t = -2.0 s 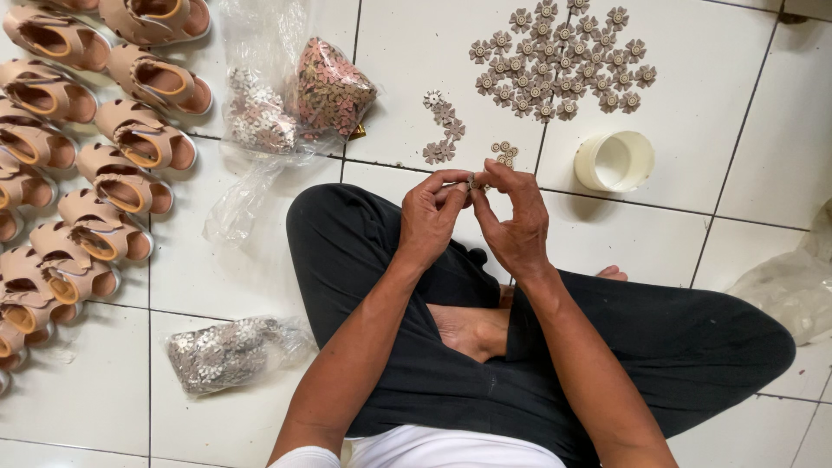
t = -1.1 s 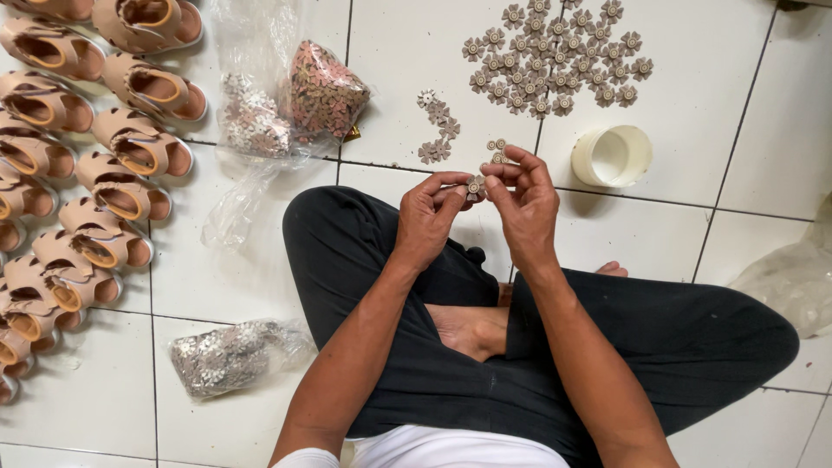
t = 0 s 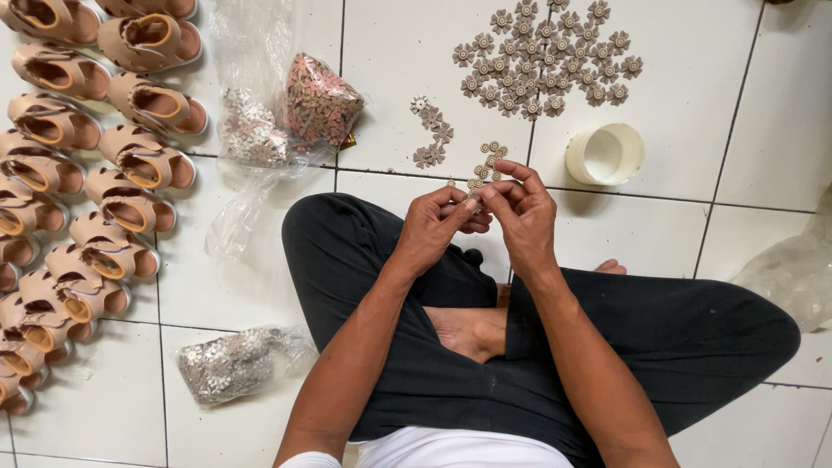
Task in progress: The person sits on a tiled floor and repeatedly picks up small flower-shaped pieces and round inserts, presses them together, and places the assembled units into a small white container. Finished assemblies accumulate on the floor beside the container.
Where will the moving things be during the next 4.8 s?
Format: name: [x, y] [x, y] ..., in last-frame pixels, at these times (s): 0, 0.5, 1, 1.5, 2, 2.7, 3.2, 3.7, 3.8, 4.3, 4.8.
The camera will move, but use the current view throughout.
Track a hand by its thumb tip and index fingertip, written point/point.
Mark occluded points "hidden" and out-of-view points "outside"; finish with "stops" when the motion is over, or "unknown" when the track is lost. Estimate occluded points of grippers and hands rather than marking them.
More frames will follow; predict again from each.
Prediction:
taupe flower with round center: [473, 199] [469, 199] [459, 201] [461, 202] [461, 211] [532, 85] hidden hidden hidden hidden hidden
taupe flower-shaped piece: [434, 153] [434, 153] [434, 153] [434, 153] [434, 153] [434, 153] [434, 153] [434, 153] [437, 154] [451, 172] [443, 176]
left hand: [473, 201]/[480, 207] [462, 193]/[475, 192] [433, 176]/[477, 188] [425, 174]/[476, 189] [439, 182]/[471, 173] [469, 198]/[471, 192] [407, 167]/[417, 182] [406, 159]/[419, 171] [408, 160]/[415, 162] [449, 173]/[446, 175] [430, 173]/[438, 168]
right hand: [487, 190]/[496, 165] [493, 191]/[500, 168] [473, 200]/[498, 162] [483, 195]/[503, 163] [470, 196]/[486, 164] [520, 75]/[530, 42] [464, 159]/[473, 127] [446, 158]/[455, 123] [439, 154]/[447, 117] [470, 180]/[481, 144] [556, 172]/[582, 150]

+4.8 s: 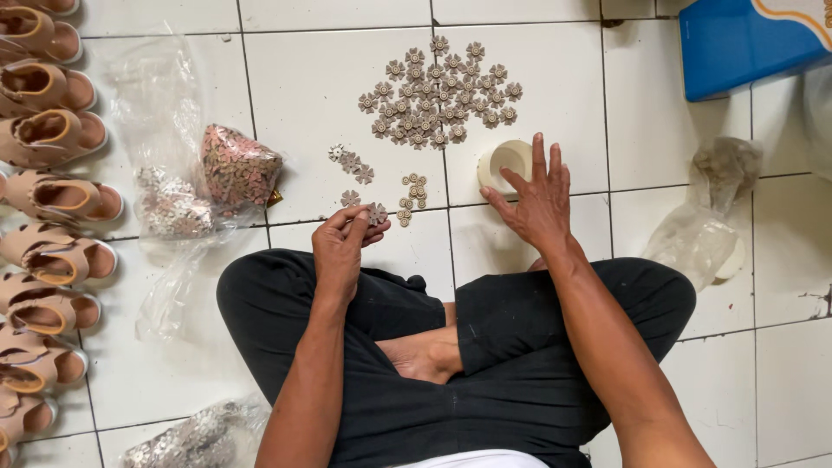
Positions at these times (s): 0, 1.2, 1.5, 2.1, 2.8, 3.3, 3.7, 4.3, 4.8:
taupe flower-shaped piece: [376, 213] [411, 234] [415, 236] [416, 240] [391, 232] [396, 233] [364, 221] [377, 222] [403, 233]
small round beige insert: hidden hidden hidden hidden hidden [405, 215] [412, 214] [428, 225] [408, 230]
left hand: [364, 213]/[371, 207] [404, 239]/[413, 225] [409, 241]/[417, 228] [403, 240]/[414, 230] [384, 235]/[393, 225] [384, 232]/[393, 224] [350, 224]/[360, 216] [364, 224]/[374, 217] [395, 234]/[404, 225]
right hand: [479, 190]/[498, 166] [430, 250]/[416, 237] [432, 249]/[418, 236] [444, 251]/[448, 235] [410, 247]/[401, 228] [426, 240]/[435, 220] [412, 224]/[405, 196] [428, 228]/[435, 202] [416, 237]/[423, 212]

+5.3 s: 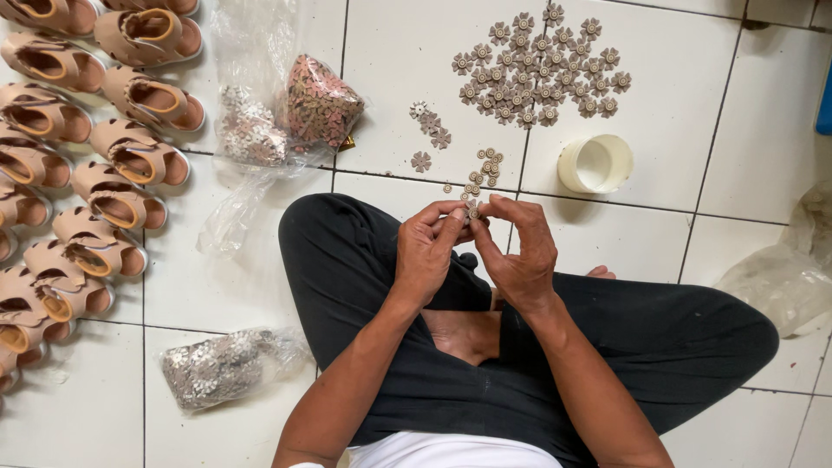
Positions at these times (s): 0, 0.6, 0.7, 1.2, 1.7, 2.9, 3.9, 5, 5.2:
taupe flower-shaped piece: [471, 211] [476, 214] [477, 215] [484, 227] [485, 230] [483, 125] stops
taupe flower-shaped piece: [421, 161] [421, 161] [421, 161] [421, 161] [421, 161] [421, 161] [418, 163] [524, 179] [539, 176]
small round beige insert: [472, 211] [475, 216] [475, 216] [480, 223] [484, 230] [483, 125] stops
left hand: [460, 211]/[472, 204] [459, 215]/[474, 208] [461, 216]/[475, 210] [475, 228]/[476, 221] [475, 227]/[481, 223] [441, 200]/[445, 186] [412, 159]/[411, 146] [516, 262]/[524, 225] [480, 243]/[481, 236]
right hand: [475, 222]/[494, 196] [482, 219]/[514, 182] [479, 218]/[508, 178] [496, 218]/[507, 184] [494, 221]/[508, 186] [509, 111]/[523, 80] [578, 188]/[596, 164] [534, 174]/[547, 158] [545, 176]/[561, 154]

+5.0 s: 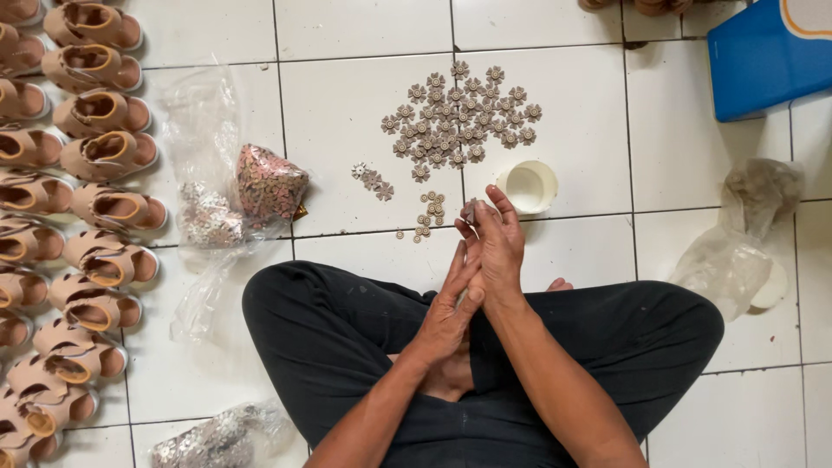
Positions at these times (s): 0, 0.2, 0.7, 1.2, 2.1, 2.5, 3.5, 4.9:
taupe flower-shaped piece: [471, 212] [480, 207] [467, 224] [503, 203] [471, 239] [468, 239] [423, 245] [442, 250]
left hand: [481, 289]/[483, 253] [447, 278]/[448, 271] [432, 266]/[471, 252] [459, 295]/[453, 275] [421, 251]/[412, 237] [424, 252]/[423, 248] [412, 246]/[419, 239] [437, 259]/[442, 244]
right hand: [481, 205]/[491, 188] [489, 205]/[500, 183] [478, 215]/[481, 192] [514, 202]/[519, 172] [481, 231]/[487, 200] [477, 233]/[483, 201] [500, 213]/[519, 187] [462, 265]/[446, 251]

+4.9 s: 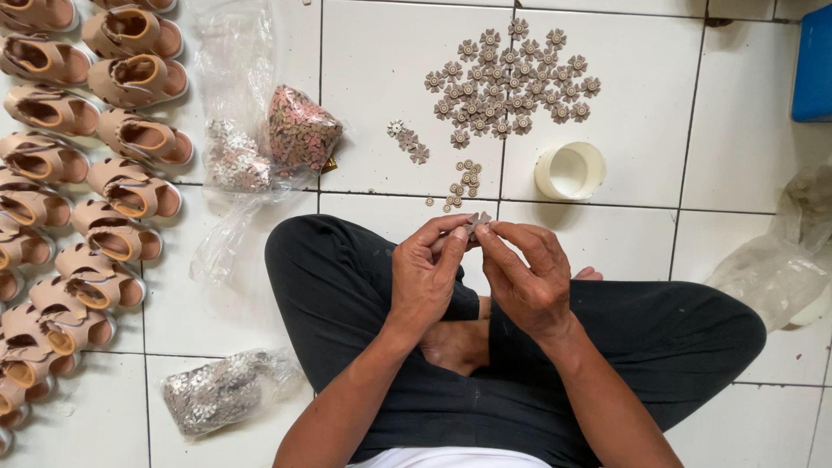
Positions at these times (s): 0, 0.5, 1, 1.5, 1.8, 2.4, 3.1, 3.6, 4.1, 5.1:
taupe flower-shaped piece: [477, 224] [477, 225] [455, 226] [423, 223] [426, 223] [438, 226] [465, 231] [462, 233] [468, 237] [469, 248]
small round beige insert: hidden hidden hidden hidden [476, 179] [488, 205] [465, 232] [466, 232] [468, 238] [469, 248]
left hand: [466, 232]/[473, 217] [465, 233]/[473, 221] [442, 227]/[453, 221] [407, 225]/[417, 218] [409, 225]/[420, 217] [422, 227]/[433, 220] [451, 232]/[462, 223] [455, 234]/[464, 224] [455, 237]/[466, 227] [471, 249]/[475, 248]
right hand: [491, 242]/[480, 225] [492, 243]/[484, 228] [517, 209]/[532, 182] [474, 188]/[483, 160] [480, 187]/[475, 169] [491, 201]/[505, 177] [479, 235]/[494, 215] [467, 242]/[485, 219] [475, 240]/[502, 197] [482, 242]/[499, 206]

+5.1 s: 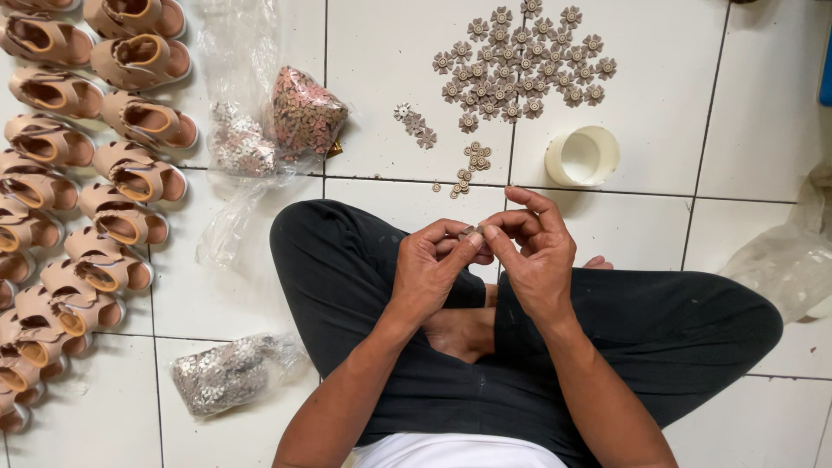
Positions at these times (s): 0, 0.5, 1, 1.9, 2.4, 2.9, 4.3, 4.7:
taupe flower-shaped piece: [476, 235] [477, 234] [472, 235] [478, 153] [429, 85] stops
taupe flower-shaped piece: [425, 138] [425, 138] [425, 138] [425, 138] [425, 138] [425, 138] [429, 188] [430, 186]
small round beige insert: [476, 235] [478, 233] [473, 234] [478, 153] [429, 85] stops
left hand: [478, 237]/[482, 236] [453, 226]/[478, 235] [451, 228]/[476, 237] [441, 208]/[435, 188] [443, 200]/[452, 195] [408, 175]/[417, 201] [418, 184]/[425, 179] [418, 184]/[426, 177]
right hand: [489, 230]/[507, 193] [493, 226]/[506, 192] [485, 226]/[495, 191] [477, 147]/[495, 123] [453, 69]/[457, 35] [446, 174]/[452, 144] [538, 175]/[563, 152] [544, 179]/[567, 160]

